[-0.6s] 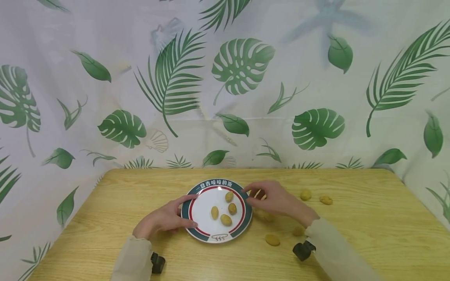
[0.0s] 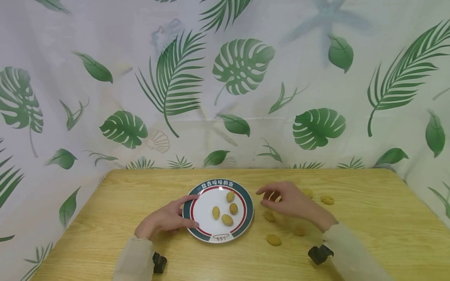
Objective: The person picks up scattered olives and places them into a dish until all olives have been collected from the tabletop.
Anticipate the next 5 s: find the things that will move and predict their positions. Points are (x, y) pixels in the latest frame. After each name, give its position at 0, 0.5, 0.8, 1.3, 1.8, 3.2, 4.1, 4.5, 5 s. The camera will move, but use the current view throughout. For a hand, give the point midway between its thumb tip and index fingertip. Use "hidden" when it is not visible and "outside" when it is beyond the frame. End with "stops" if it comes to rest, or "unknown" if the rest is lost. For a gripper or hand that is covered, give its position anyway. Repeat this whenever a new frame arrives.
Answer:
yellow-green olive: (269, 216) (269, 216) (269, 216) (268, 216) (269, 215) (243, 214) (237, 215) stops
right hand: (264, 195) (273, 203) (273, 207) (271, 209) (271, 209) (247, 209) (241, 209) (242, 208) (259, 198)

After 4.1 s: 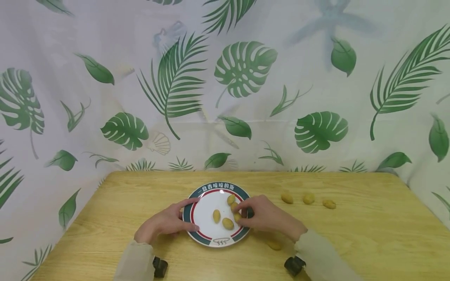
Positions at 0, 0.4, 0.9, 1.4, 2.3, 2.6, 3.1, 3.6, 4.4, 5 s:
yellow-green olive: (287, 198) (287, 198) (287, 198) (287, 198) (286, 197) (285, 197) (286, 198) (287, 200) (272, 199) (262, 201)
right hand: (241, 212) (243, 212) (260, 201) (280, 193) (289, 194) (288, 194) (286, 193) (286, 195) (274, 195) (265, 197)

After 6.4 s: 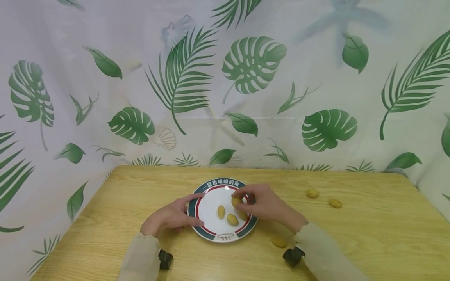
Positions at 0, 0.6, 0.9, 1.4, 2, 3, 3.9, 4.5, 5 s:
yellow-green olive: (236, 201) (231, 205) (230, 207) (224, 204) stops
yellow-green olive: (312, 193) (312, 193) (312, 193) (312, 193) (312, 193) hidden (312, 193) (305, 198) (304, 200)
right hand: (241, 198) (236, 202) (236, 202) (243, 197) (263, 189) (299, 182) (310, 186) (303, 190) (302, 194)

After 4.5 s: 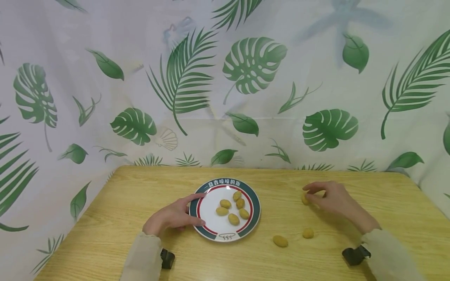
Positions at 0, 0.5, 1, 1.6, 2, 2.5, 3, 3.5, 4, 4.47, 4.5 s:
yellow-green olive: (306, 197) (305, 200) (304, 201) (288, 198) (272, 201) (256, 208) (239, 217) (226, 220) (224, 222) stops
right hand: (305, 189) (303, 194) (300, 195) (287, 193) (274, 196) (259, 203) (243, 212) (231, 215) (228, 218) stops

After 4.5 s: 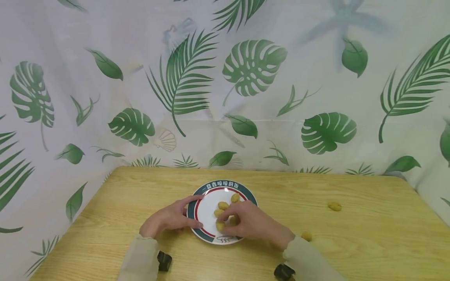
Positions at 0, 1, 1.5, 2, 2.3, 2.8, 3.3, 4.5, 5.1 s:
yellow-green olive: (335, 206) (335, 206) (335, 206) (335, 206) (335, 206) (335, 206) (335, 206) (331, 204) (315, 199)
right hand: (227, 221) (256, 206) (277, 196) (299, 193) (308, 192) (326, 193) (333, 198) (329, 201) (315, 194)

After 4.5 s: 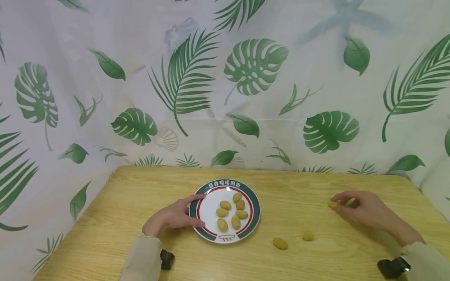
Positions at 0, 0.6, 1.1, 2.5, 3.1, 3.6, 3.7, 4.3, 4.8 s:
yellow-green olive: (333, 204) (317, 198) (301, 194) (262, 188) (244, 186) (234, 187) (232, 188) (226, 190) (226, 194)
right hand: (331, 200) (317, 194) (302, 191) (266, 186) (251, 185) (240, 186) (239, 186) (233, 188) (232, 191)

